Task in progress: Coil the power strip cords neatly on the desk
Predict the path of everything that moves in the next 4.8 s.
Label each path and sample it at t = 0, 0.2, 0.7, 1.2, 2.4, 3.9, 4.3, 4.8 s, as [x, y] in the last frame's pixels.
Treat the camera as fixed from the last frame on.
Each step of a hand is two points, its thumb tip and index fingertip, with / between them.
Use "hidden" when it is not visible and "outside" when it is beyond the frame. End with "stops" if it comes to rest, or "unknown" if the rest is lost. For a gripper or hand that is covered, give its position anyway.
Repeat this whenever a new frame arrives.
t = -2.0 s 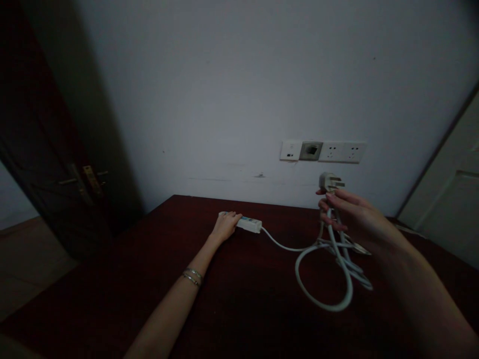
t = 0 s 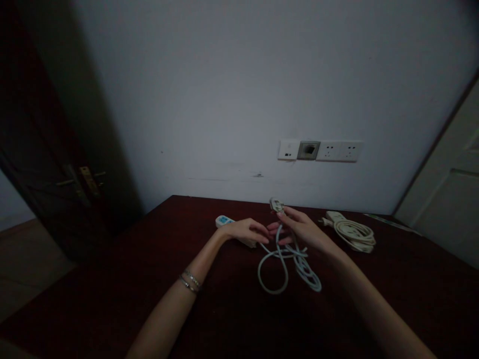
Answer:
white power strip with blue sockets and cord: [251, 242] [238, 229] [241, 234] [240, 233] [244, 236] [260, 236] [263, 240] [263, 244]
left hand: [265, 243]/[271, 238] [285, 254]/[284, 252] [240, 205]/[241, 207] [228, 225]/[227, 220] [260, 205]/[265, 209] [269, 206]/[270, 215] [274, 211]/[276, 218] [278, 217]/[283, 217]
right hand: [276, 214]/[274, 213] [275, 214]/[273, 212] [320, 192]/[315, 186] [332, 187]/[328, 184] [290, 200]/[283, 205] [281, 222]/[273, 219] [282, 222]/[274, 221] [283, 219]/[278, 212]

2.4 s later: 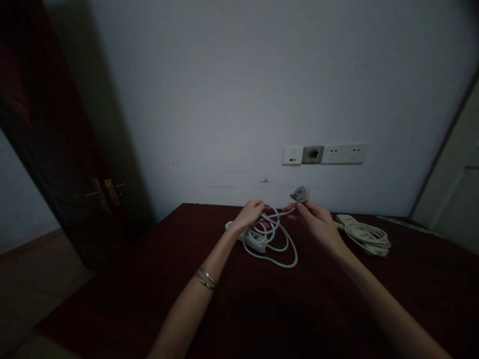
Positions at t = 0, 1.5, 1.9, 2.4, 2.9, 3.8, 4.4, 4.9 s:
white power strip with blue sockets and cord: [254, 239] [269, 238] [272, 243] [272, 246] [267, 238] [272, 241] [272, 246] [273, 247]
left hand: [268, 210]/[272, 213] [276, 210]/[278, 219] [281, 215]/[284, 222] [285, 220]/[290, 220] [270, 214]/[273, 212] [277, 217]/[289, 231] [284, 226]/[292, 235] [290, 234]/[294, 239]
right hand: [295, 203]/[289, 208] [288, 225]/[281, 222] [289, 225]/[282, 225] [291, 222]/[286, 216] [291, 210]/[286, 208] [291, 215]/[288, 208] [287, 220]/[286, 216] [298, 210]/[291, 213]

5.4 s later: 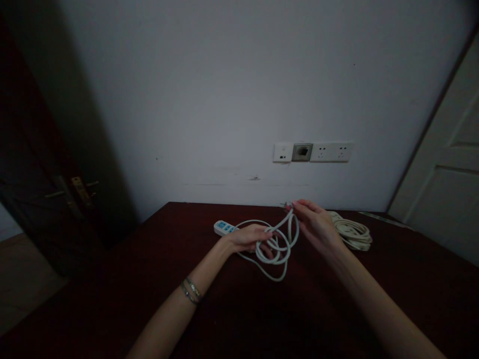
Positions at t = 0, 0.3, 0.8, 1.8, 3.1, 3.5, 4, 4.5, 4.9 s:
white power strip with blue sockets and cord: [269, 249] [270, 252] [248, 244] [239, 238] [231, 233] [245, 242] [242, 239] [244, 241] [246, 242]
left hand: [275, 235]/[283, 239] [281, 245]/[280, 247] [268, 219]/[273, 227] [239, 213]/[238, 219] [279, 260]/[291, 251] [263, 224]/[265, 228] [254, 213]/[255, 213] [263, 218]/[264, 218] [264, 221]/[267, 220]
right hand: [292, 204]/[297, 204] [292, 205]/[301, 203] [297, 203]/[307, 203] [374, 199]/[392, 193] [311, 200]/[320, 195] [309, 194]/[312, 194] [291, 215]/[296, 213] [282, 228]/[285, 224] [286, 230]/[280, 228]

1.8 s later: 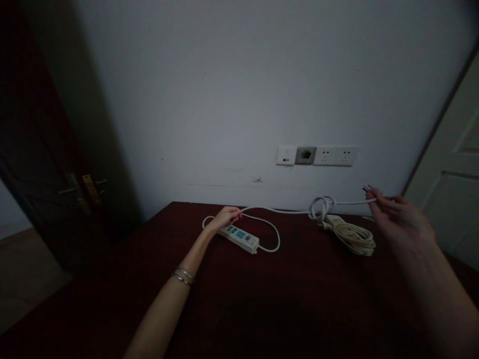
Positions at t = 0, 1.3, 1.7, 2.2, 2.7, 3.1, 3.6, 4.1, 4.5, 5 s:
white power strip with blue sockets and cord: [242, 237] [234, 232] [248, 241] [245, 238] [247, 240] [249, 241] [256, 245] [249, 244] [262, 244] [252, 244]
left hand: [242, 213]/[241, 219] [281, 260]/[294, 252] [266, 224]/[268, 229] [257, 214]/[258, 214] [266, 219]/[266, 218] [267, 221]/[269, 221] [269, 231]/[275, 231] [271, 221]/[270, 231] [276, 236]/[281, 234] [272, 233]/[273, 219]
right hand: [377, 202]/[395, 197] [314, 202]/[322, 197] [312, 196]/[315, 196] [294, 215]/[299, 213] [284, 228]/[288, 225] [289, 230]/[283, 228] [271, 228]/[281, 236] [276, 224]/[283, 228] [279, 224]/[281, 216] [283, 220]/[282, 209]

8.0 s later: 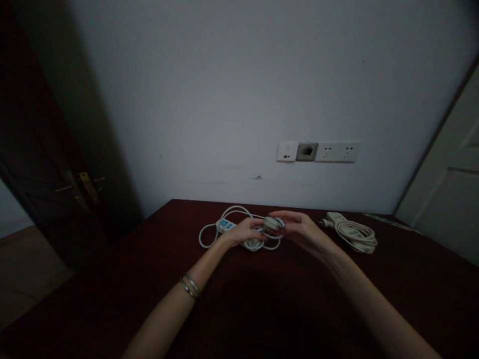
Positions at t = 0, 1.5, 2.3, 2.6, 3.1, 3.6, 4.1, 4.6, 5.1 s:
white power strip with blue sockets and cord: [251, 243] [250, 243] [241, 236] [240, 238] [247, 249] [244, 240] [246, 241] [249, 243] [249, 245]
left hand: [269, 242]/[277, 229] [257, 217]/[264, 213] [237, 214]/[235, 224] [231, 243]/[224, 252] [269, 251]/[281, 230] [262, 213]/[262, 218] [264, 211]/[266, 211] [273, 223]/[276, 221] [276, 230]/[276, 226]
right hand: [280, 230]/[271, 216] [323, 187]/[321, 188] [398, 184]/[399, 184] [379, 182]/[378, 182] [329, 186]/[328, 187] [330, 186]/[323, 188] [288, 215]/[279, 219] [279, 217]/[288, 238] [274, 228]/[275, 241]

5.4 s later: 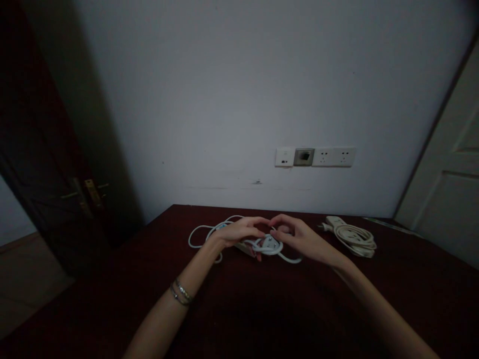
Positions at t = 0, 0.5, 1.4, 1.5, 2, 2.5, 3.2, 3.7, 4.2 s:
left hand: [266, 238]/[276, 228] [269, 241]/[280, 223] [270, 240]/[279, 218] [272, 238]/[280, 219] [265, 227]/[267, 224] [262, 221]/[264, 221] [263, 226]/[267, 225] [260, 219]/[261, 225] [258, 214]/[261, 218]
right hand: [271, 233]/[269, 229] [276, 223]/[279, 219] [277, 223]/[274, 222] [281, 221]/[279, 223] [276, 233]/[270, 225] [282, 225]/[260, 224] [266, 228]/[265, 232] [269, 225]/[267, 229] [280, 219]/[270, 219]

